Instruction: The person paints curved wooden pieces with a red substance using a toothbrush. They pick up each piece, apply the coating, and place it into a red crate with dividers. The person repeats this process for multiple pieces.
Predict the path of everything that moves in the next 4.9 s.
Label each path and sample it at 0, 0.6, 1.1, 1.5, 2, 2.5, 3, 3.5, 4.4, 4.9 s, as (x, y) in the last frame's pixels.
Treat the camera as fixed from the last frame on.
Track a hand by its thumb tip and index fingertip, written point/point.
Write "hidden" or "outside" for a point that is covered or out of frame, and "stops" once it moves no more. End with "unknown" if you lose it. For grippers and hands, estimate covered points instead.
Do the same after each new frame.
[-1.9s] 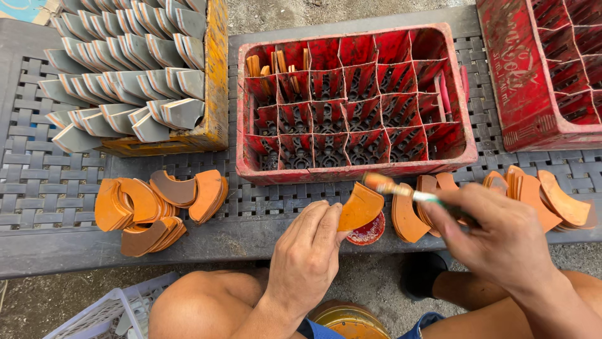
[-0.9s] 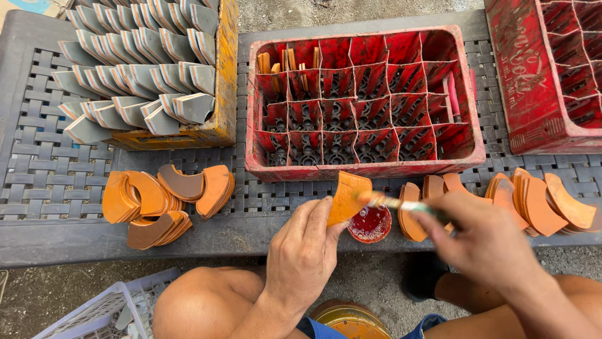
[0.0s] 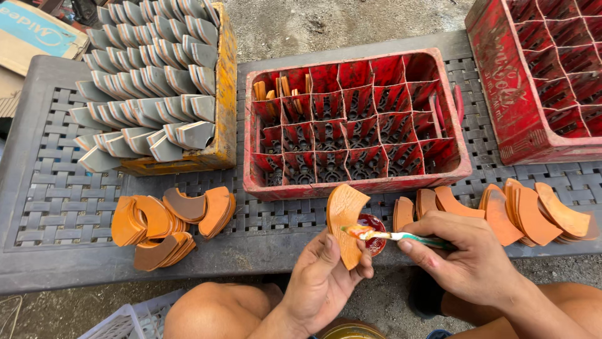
green and white toothbrush: (400, 236) (433, 167) (428, 216) (427, 173) (340, 24) (317, 52) (315, 68) (314, 72) (402, 232) (402, 216)
stack of curved orange pieces: (344, 224) (335, 227) (323, 207) (307, 188) (319, 74) (313, 83) (310, 85) (311, 83) stops
left hand: (328, 237)/(355, 234) (326, 246)/(352, 230) (321, 224)/(332, 199) (306, 213)/(332, 179) (378, 257)/(385, 241) (379, 264)/(388, 251) (391, 277)/(398, 257) (391, 278)/(399, 260) (374, 334)/(363, 285) (379, 312)/(364, 283)
right hand: (408, 246)/(408, 238) (412, 207)/(421, 189) (363, 227)/(364, 204) (347, 186)/(345, 166) (327, 64)/(328, 59) (319, 86)/(322, 79) (323, 79)/(320, 77) (325, 77)/(322, 71) (398, 249)/(418, 222) (401, 244)/(428, 227)

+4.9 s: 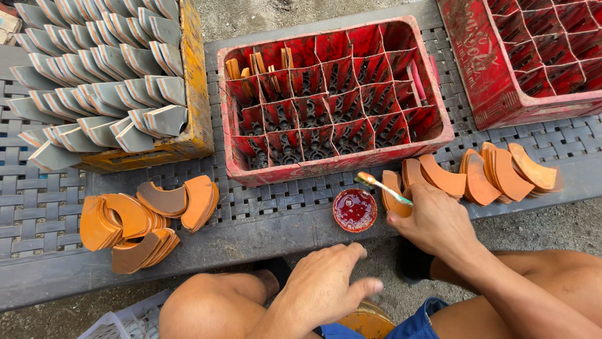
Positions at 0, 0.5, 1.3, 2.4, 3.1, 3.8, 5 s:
green and white toothbrush: (388, 190) (419, 175) (442, 165) (382, 202) (376, 232) (393, 203) (386, 203)
stack of curved orange pieces: (393, 193) (383, 199) (410, 198) (316, 183) (324, 184) (331, 197) (342, 203)
left hand: (377, 283)/(359, 258) (362, 217)/(367, 207) (397, 238)/(393, 208) (324, 219)/(309, 200) (327, 217)/(301, 183) (321, 228)/(316, 199) (324, 247)/(323, 203)
right hand: (389, 217)/(413, 199) (389, 209)/(399, 208) (407, 194)/(393, 159) (403, 225)/(401, 204) (390, 245)/(390, 229) (410, 222)/(397, 211) (391, 210)/(385, 193)

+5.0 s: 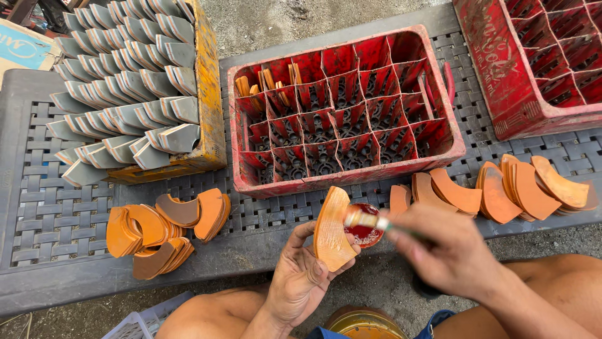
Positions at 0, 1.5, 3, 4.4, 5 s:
green and white toothbrush: (386, 225) (394, 223) (373, 243) (385, 216) (385, 220)
stack of curved orange pieces: (332, 229) (342, 220) (338, 220) (347, 251) (346, 251)
left hand: (319, 269)/(321, 223) (339, 246)/(322, 219) (337, 250)/(314, 220) (333, 269)/(367, 261) (336, 274)/(366, 265)
right hand: (391, 233)/(384, 215) (406, 228)/(398, 208) (401, 255)/(383, 235) (398, 230)/(403, 223) (393, 235)/(400, 220)

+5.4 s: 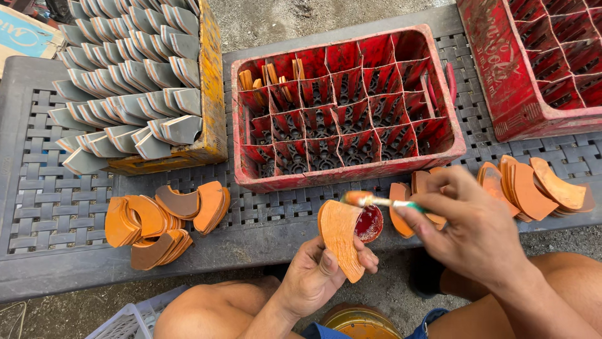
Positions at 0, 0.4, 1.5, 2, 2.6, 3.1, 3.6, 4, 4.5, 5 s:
green and white toothbrush: (393, 202) (403, 229) (384, 242) (403, 248) (380, 222) (386, 205) (385, 219) (394, 200) (377, 226) (457, 205)
stack of curved orange pieces: (339, 238) (343, 239) (325, 209) (325, 210) (334, 215) (337, 216) (345, 225) (338, 219) (339, 219) (325, 219)
left hand: (328, 259)/(361, 249) (330, 260)/(363, 246) (334, 233)/(313, 208) (329, 236)/(311, 208) (338, 239)/(321, 213) (338, 242)/(323, 216) (340, 251)/(330, 221) (339, 247)/(324, 220) (340, 244)/(324, 219) (330, 234)/(343, 213)
right hand: (407, 218)/(414, 207) (408, 230)/(408, 215) (398, 257)/(387, 235) (417, 256)/(405, 248) (397, 237)/(386, 215) (405, 230)/(395, 209) (410, 234)/(394, 214) (410, 225)/(400, 203) (396, 232)/(383, 214) (403, 236)/(415, 203)

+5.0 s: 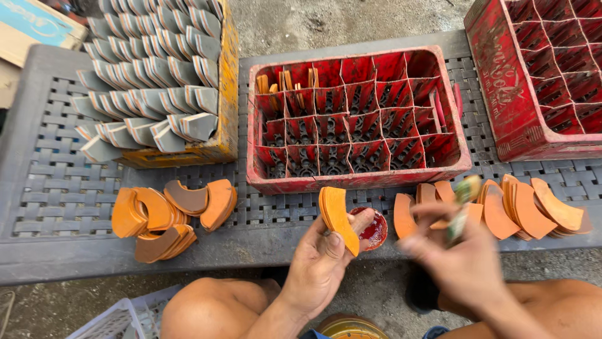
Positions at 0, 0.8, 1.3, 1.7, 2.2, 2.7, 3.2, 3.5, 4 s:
green and white toothbrush: (461, 215) (446, 227) (389, 14) (328, 42) (316, 79) (332, 39) (443, 114) (406, 225) (398, 222)
stack of curved orange pieces: (337, 218) (337, 206) (329, 64) (332, 75) (336, 73) stops
left hand: (339, 235)/(351, 216) (332, 220)/(350, 180) (399, 277)/(399, 240) (392, 276)/(402, 261) (399, 275)/(410, 266) (391, 281)/(401, 265) (397, 315)/(391, 269) outside/(376, 291) (383, 331)/(369, 288)
right hand: (408, 242)/(420, 211) (377, 224)/(381, 198) (349, 60)/(350, 48) (334, 69)/(335, 62) (344, 69)/(347, 71) (344, 62)/(351, 57) (422, 144)/(438, 146) (406, 236)/(421, 223) (404, 240)/(417, 220)

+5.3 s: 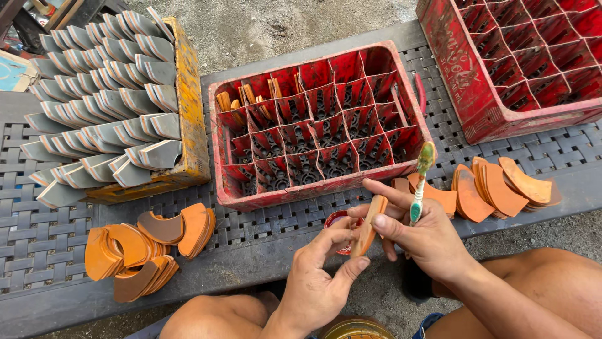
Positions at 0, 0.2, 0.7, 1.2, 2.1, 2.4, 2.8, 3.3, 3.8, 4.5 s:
green and white toothbrush: (420, 184) (418, 185) (366, 231) (363, 239) (356, 247) (354, 233) (350, 247) (372, 193) (367, 213) (385, 196)
stack of curved orange pieces: (370, 226) (368, 229) (278, 198) (289, 208) (316, 228) (315, 228) (314, 228) (317, 232) (323, 222) (323, 225)
left hand: (372, 264)/(360, 237) (372, 268)/(360, 241) (298, 237)/(282, 218) (304, 245)/(290, 224) (299, 250)/(311, 221) (299, 256)/(309, 223) (299, 260)/(307, 224) (300, 265)/(306, 229) (329, 251)/(302, 214) (328, 253)/(302, 221)
right hand: (377, 217)/(366, 183) (382, 215)/(366, 188) (381, 239)/(387, 225) (379, 257)/(380, 241) (376, 252)/(365, 239) (368, 241)/(359, 227) (366, 240)/(357, 223) (382, 213)/(377, 196) (382, 232)/(377, 214) (394, 220)/(387, 203)

